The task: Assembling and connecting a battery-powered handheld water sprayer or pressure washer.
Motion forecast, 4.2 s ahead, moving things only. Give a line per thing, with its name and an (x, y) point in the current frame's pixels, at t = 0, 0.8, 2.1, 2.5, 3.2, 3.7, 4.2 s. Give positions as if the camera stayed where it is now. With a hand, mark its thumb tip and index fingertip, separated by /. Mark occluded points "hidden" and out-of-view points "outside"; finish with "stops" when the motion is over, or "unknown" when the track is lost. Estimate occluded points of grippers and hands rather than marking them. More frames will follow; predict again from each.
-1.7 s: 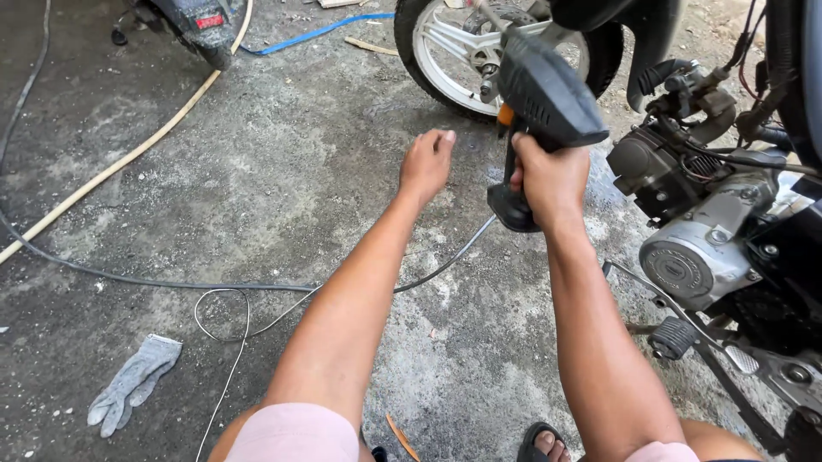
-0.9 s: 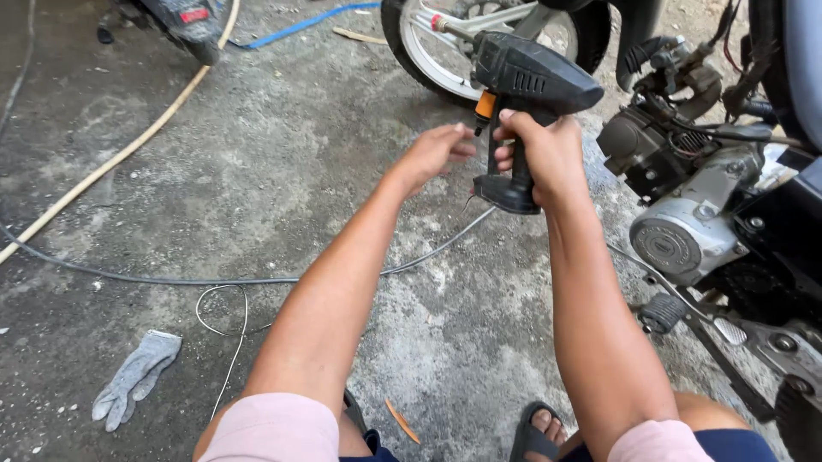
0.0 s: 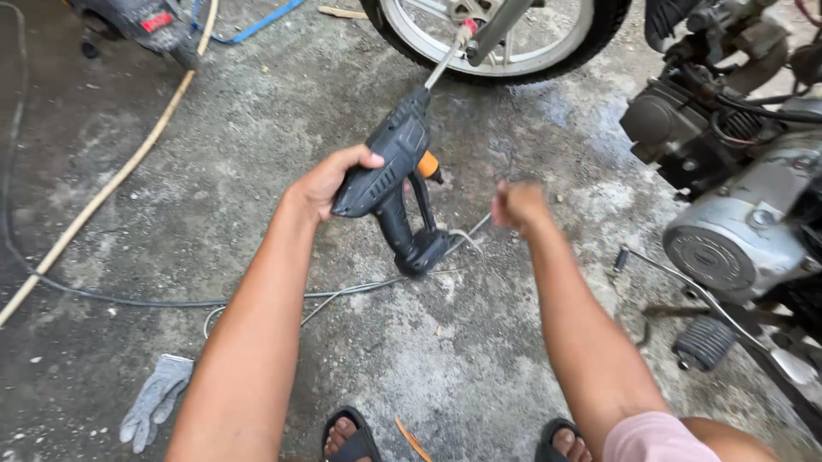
black pressure washer gun: (392, 164) (373, 176) (349, 186) (348, 201) (352, 204) stops
thin grey water hose: (167, 304) (325, 267) (348, 287) (336, 289) (330, 293) stops
left hand: (381, 160)/(406, 164) (354, 170)/(382, 178) (357, 153)/(364, 167) (369, 164)/(362, 184) (380, 169)/(370, 178) (384, 176)/(373, 175) (386, 176)/(374, 174)
right hand: (499, 182)/(498, 203) (499, 183)/(497, 187) (435, 190)/(444, 194) (430, 199)/(445, 206) (429, 201)/(444, 212) stops

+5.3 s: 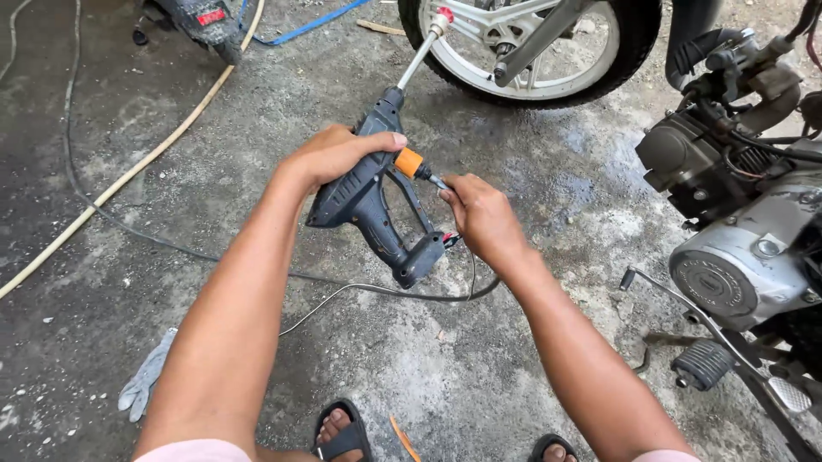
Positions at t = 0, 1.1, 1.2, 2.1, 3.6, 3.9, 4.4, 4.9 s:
black pressure washer gun: (360, 186) (362, 206) (364, 208) (380, 191) (577, 119) (607, 111) (563, 122) (545, 140)
thin grey water hose: (327, 281) (314, 294) (314, 295) (329, 310) (249, 274) stops
left hand: (398, 146)/(368, 171) (402, 177)/(376, 187) (405, 179)/(383, 191) (422, 164)/(395, 168) (505, 129)/(489, 141) (517, 155)/(518, 162) (502, 137)/(501, 165) (488, 137)/(481, 149)
right hand: (442, 193)/(444, 182) (444, 212)/(443, 226) (445, 211)/(442, 229) (457, 194)/(457, 199) (539, 155)/(540, 157) (565, 143)/(566, 155) (528, 159)/(528, 166) (514, 172)/(516, 179)

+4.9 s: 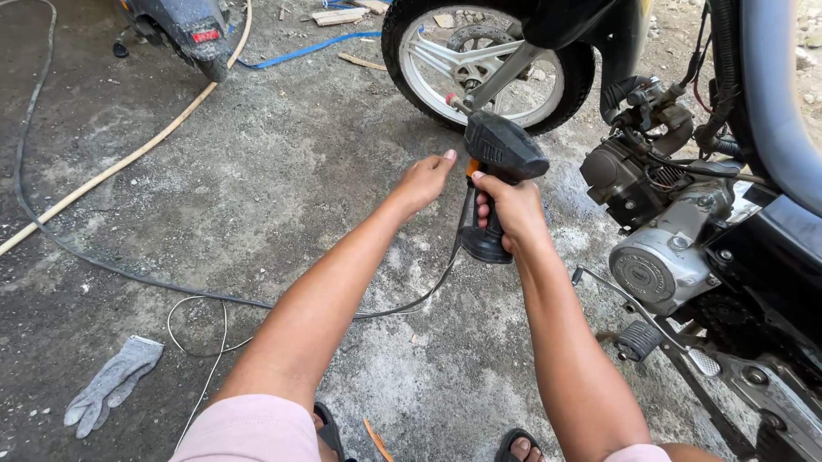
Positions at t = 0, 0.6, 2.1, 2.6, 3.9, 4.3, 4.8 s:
black pressure washer gun: (500, 151) (530, 130) outside outside outside outside outside
left hand: (453, 151)/(446, 164) (485, 126)/(482, 141) outside outside outside outside outside
right hand: (476, 177)/(477, 184) (499, 152)/(499, 160) outside outside outside outside outside

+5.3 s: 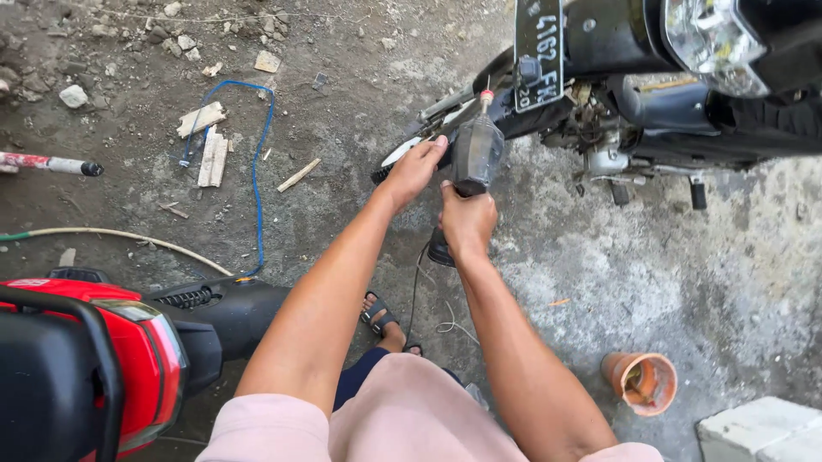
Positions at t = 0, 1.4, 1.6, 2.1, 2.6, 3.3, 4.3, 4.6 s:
black pressure washer gun: (475, 157) (376, 176) (374, 172) (368, 167) (358, 173) (354, 178) (369, 171) (374, 174)
left hand: (442, 139)/(446, 156) (346, 164)/(353, 181) (352, 157)/(359, 176) (357, 149)/(371, 166) (348, 156)/(363, 170) (343, 161)/(354, 174) (353, 158)/(366, 163) (354, 163)/(367, 167)
right hand: (445, 180)/(447, 200) (344, 192)/(349, 207) (344, 189)/(345, 207) (343, 182)/(348, 196) (332, 187)/(335, 204) (325, 192)/(338, 206) (343, 190)/(346, 200) (349, 194)/(348, 204)

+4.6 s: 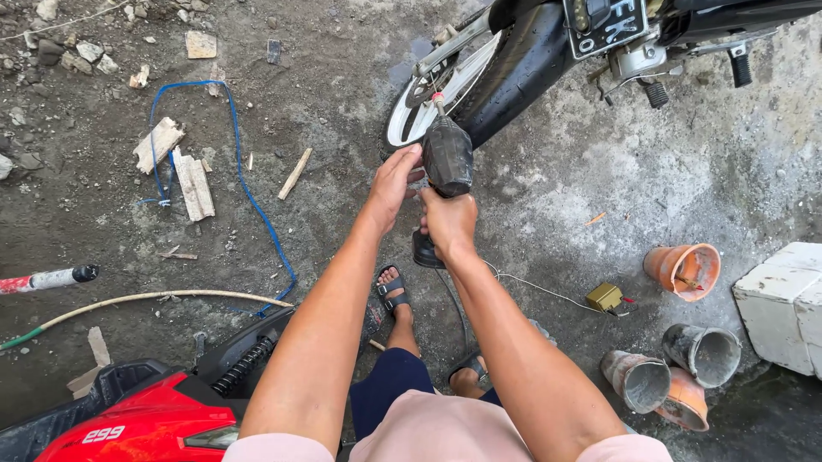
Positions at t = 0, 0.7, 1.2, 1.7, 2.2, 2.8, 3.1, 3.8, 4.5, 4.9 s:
black pressure washer gun: (447, 157) (468, 147) (480, 145) (500, 147) (509, 165) (488, 208) (465, 230) (498, 282) (563, 372) (609, 420)
left hand: (416, 149)/(422, 146) (436, 139)/(436, 133) (431, 144)/(434, 140) (438, 139)/(441, 135) (442, 146)/(445, 142) (429, 168)/(430, 167) (422, 177)/(418, 178) (421, 212)/(414, 211) (489, 320)/(471, 306) (551, 352)/(530, 333)
right hand: (425, 189)/(424, 199) (441, 177)/(441, 189) (444, 174)/(443, 188) (457, 173)/(459, 189) (466, 190)/(472, 204) (461, 240)/(464, 257) (442, 261)/(444, 274) (479, 307)/(481, 310) (548, 393)/(547, 401) (589, 439)/(586, 443)

